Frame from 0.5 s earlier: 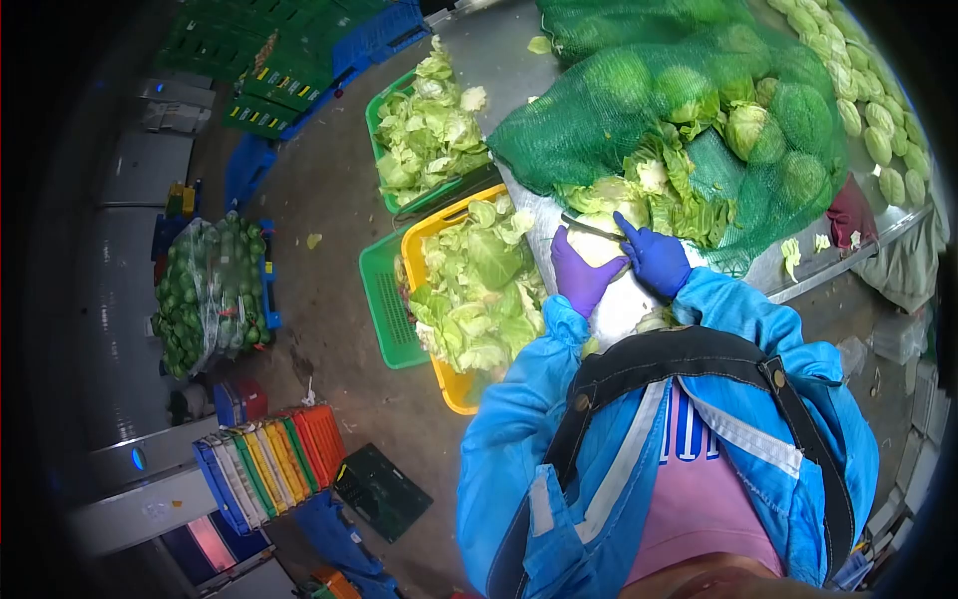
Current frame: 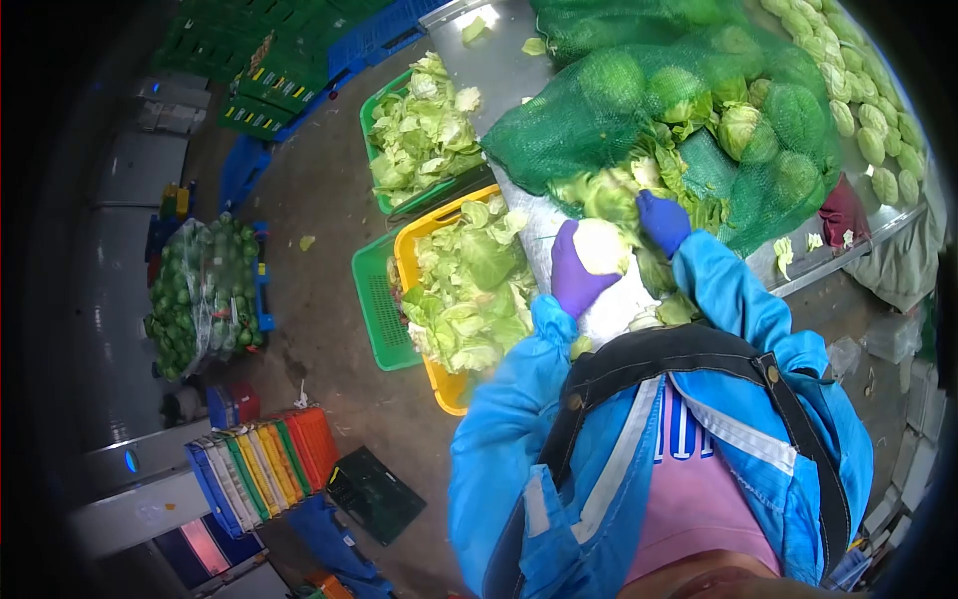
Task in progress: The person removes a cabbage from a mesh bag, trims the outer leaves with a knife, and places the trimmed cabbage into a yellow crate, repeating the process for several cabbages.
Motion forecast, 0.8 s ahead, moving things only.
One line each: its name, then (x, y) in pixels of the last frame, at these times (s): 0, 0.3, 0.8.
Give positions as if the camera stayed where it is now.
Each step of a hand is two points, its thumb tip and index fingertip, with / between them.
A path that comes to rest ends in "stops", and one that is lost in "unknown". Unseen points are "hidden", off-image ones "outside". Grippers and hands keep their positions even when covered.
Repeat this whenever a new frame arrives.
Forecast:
left hand: (617, 275)/(572, 223) (613, 275)/(555, 225) (630, 293)/(587, 236)
right hand: (636, 204)/(636, 190) (621, 251)/(615, 219) (626, 204)/(626, 199)

